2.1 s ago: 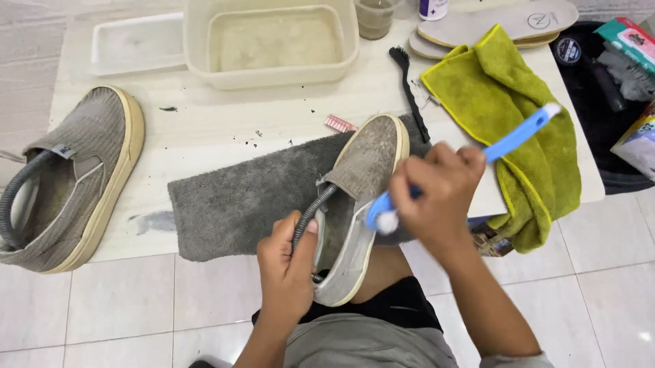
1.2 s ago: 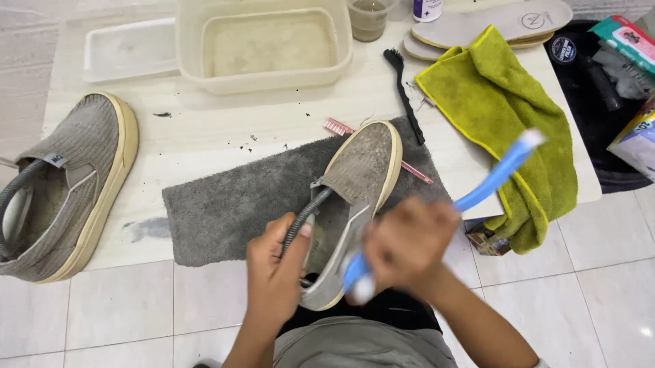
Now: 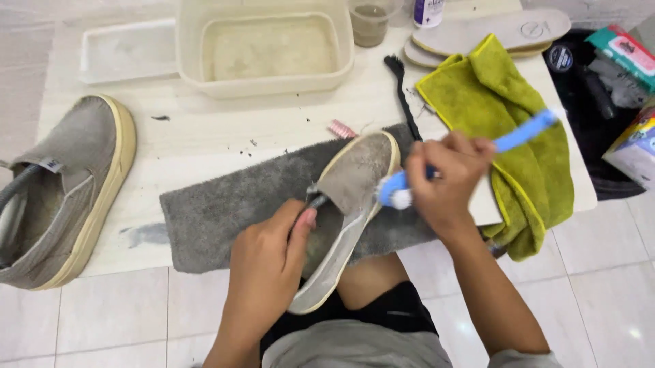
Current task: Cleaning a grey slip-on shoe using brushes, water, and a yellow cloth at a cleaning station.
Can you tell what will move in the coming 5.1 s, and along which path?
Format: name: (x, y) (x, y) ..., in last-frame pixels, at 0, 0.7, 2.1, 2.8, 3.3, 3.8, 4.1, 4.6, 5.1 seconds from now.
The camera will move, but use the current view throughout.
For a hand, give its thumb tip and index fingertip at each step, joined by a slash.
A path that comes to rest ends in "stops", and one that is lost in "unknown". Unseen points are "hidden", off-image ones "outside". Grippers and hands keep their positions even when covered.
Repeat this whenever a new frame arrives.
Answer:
grey slip-on shoe: (343, 213) (311, 223) stops
blue long-handled brush: (468, 158) (410, 176) (430, 176) (422, 188) (418, 190) (419, 192) (417, 192) (418, 191) (423, 193)
left hand: (307, 219)/(305, 237) (294, 242)/(286, 257) (294, 242)/(285, 262) stops
right hand: (416, 155)/(413, 171) (375, 169)/(369, 182) (376, 195)/(382, 195) (369, 203)/(369, 200) (370, 203)/(370, 205) (370, 206)/(369, 202) (369, 204)/(369, 205) (375, 206)/(373, 206) (378, 202)/(374, 200)

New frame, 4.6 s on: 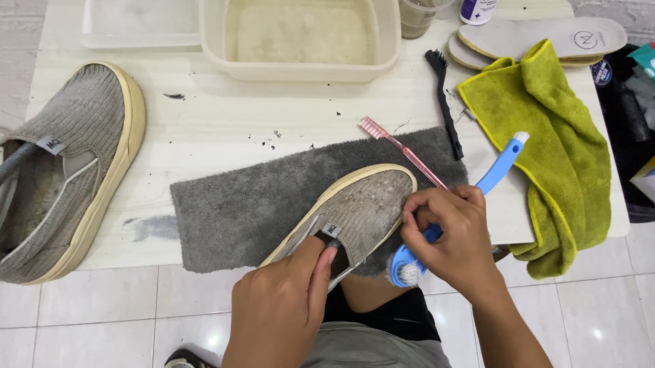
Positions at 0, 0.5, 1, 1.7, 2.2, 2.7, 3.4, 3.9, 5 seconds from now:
grey slip-on shoe: (340, 231) (339, 231) (338, 231) (338, 231) (339, 231) (338, 228) (332, 228) (321, 228) (315, 230)
blue long-handled brush: (462, 208) (467, 211) (458, 212) (476, 208) (469, 208) (496, 203) (507, 205) (517, 186) (557, 149)
left hand: (328, 257)/(315, 271) (327, 257)/(315, 273) (328, 257)/(315, 271) (326, 255)/(312, 273) (325, 256)/(314, 268) (321, 254)/(309, 271) (289, 216)/(287, 246) (271, 215)/(272, 245) (265, 219)/(267, 246)
right hand: (409, 218)/(408, 219) (413, 215)/(410, 213) (405, 215)/(407, 218) (426, 209)/(428, 210) (409, 211)/(412, 205) (445, 199)/(444, 199) (458, 200)/(449, 196) (469, 189)/(461, 185) (501, 139)/(504, 161)

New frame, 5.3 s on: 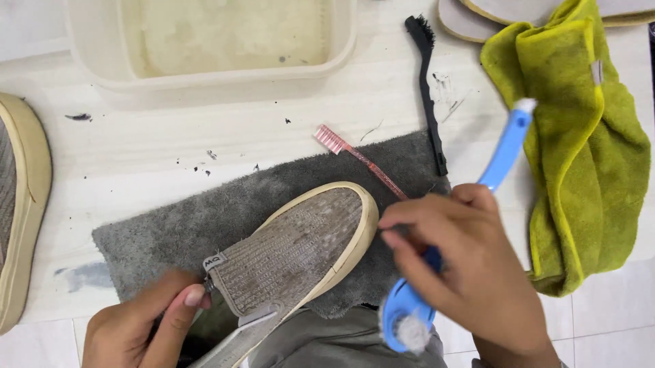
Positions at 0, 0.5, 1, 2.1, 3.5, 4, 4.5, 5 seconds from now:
blue long-handled brush: (469, 222) (444, 204) (431, 195) (481, 194) (441, 201) (426, 209) (422, 206) (449, 203)
left hand: (195, 291)/(206, 313) (198, 291)/(207, 318) (200, 291)/(207, 319) (199, 292)/(207, 319) (220, 305)/(221, 331) stops
right hand: (391, 237)/(385, 222) (359, 228)/(357, 226) (350, 229)/(350, 231) (401, 204)/(396, 195) (371, 226)/(372, 225) (354, 237)/(355, 239) (357, 232)/(361, 242) (376, 223)/(383, 228)

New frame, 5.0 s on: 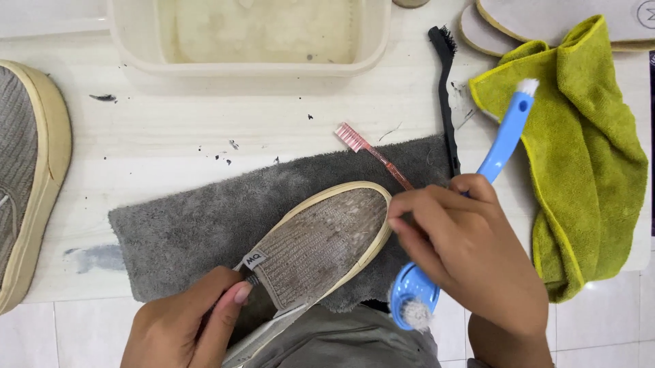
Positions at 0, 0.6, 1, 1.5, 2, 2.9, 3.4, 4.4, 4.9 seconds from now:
blue long-handled brush: (471, 201) (449, 204) (495, 190) (458, 207) (453, 214) (463, 221) (471, 183) (457, 188) (463, 158)
left hand: (239, 291)/(235, 318) (241, 291)/(238, 317) (239, 291)/(235, 317) (240, 292)/(239, 314) (241, 292)/(238, 317) (243, 295)/(243, 318) (272, 312)/(269, 315) (273, 319)/(271, 318) (274, 317)/(270, 320)
right hand: (397, 218)/(404, 222) (386, 220)/(392, 231) (415, 197)/(424, 201) (387, 225)/(385, 224) (376, 237)/(380, 234) (397, 235)/(398, 234) (402, 181)/(417, 213) (390, 192)/(409, 226) (394, 173)/(397, 195)

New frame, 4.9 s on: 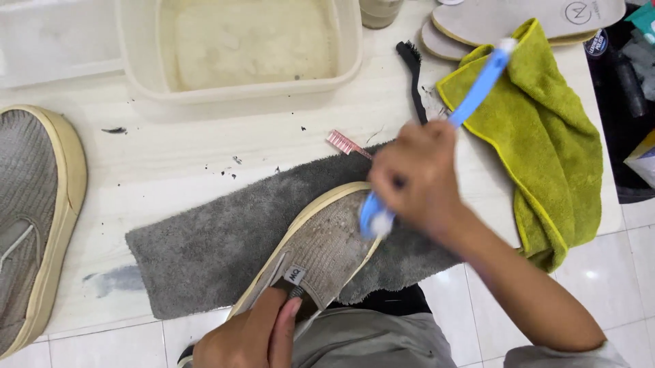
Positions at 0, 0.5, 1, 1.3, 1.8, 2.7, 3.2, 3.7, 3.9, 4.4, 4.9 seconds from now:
blue long-handled brush: (438, 139) (440, 120) (393, 148) (390, 143) outside (415, 147) (451, 111) (403, 147) (438, 113) (428, 119) (389, 137)
left hand: (291, 300)/(287, 308) (289, 301)/(286, 301) (291, 300)/(288, 303) (295, 302)/(288, 305) (294, 304)/(286, 314) (304, 301)/(297, 321) (306, 298)/(293, 331) (305, 301)/(294, 314) (306, 297)/(294, 328) (302, 300)/(294, 320) (298, 302)/(289, 336)
right hand: (382, 160)/(387, 179) (383, 150)/(388, 171) (350, 165)/(360, 185) (344, 167)/(356, 187) outside (370, 162)/(378, 180) (381, 148)/(386, 170) (365, 178)/(381, 202) (375, 151)/(386, 175) (366, 156)/(376, 174) (334, 161)/(345, 172)

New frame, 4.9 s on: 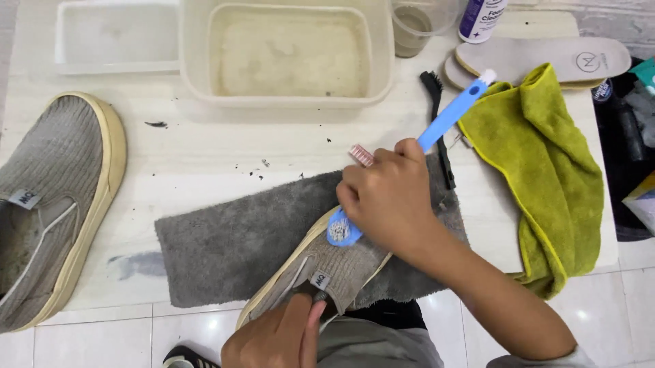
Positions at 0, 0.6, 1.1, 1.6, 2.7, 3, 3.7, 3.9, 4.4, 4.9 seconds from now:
blue long-handled brush: (409, 156) (379, 165) (465, 161) (465, 217) (463, 195) (483, 166) (452, 173) (497, 147) (415, 193) (458, 156)
left hand: (319, 300)/(307, 332) (319, 301)/(309, 326) (319, 298)/(309, 327) (317, 299)/(312, 315) (319, 303)/(312, 325) (321, 302)/(311, 328) (320, 299)/(310, 330) (321, 301)/(310, 331) (315, 304)/(310, 328) (318, 306)/(313, 324)
right hand: (357, 174)/(365, 185) (334, 184)/(346, 196) (394, 182)/(415, 216) (388, 247)/(409, 273) (386, 215)/(407, 248) (404, 189)/(418, 223) (399, 196)/(399, 213) (418, 175)/(421, 200) (368, 208)/(378, 234) (391, 178)/(392, 197)

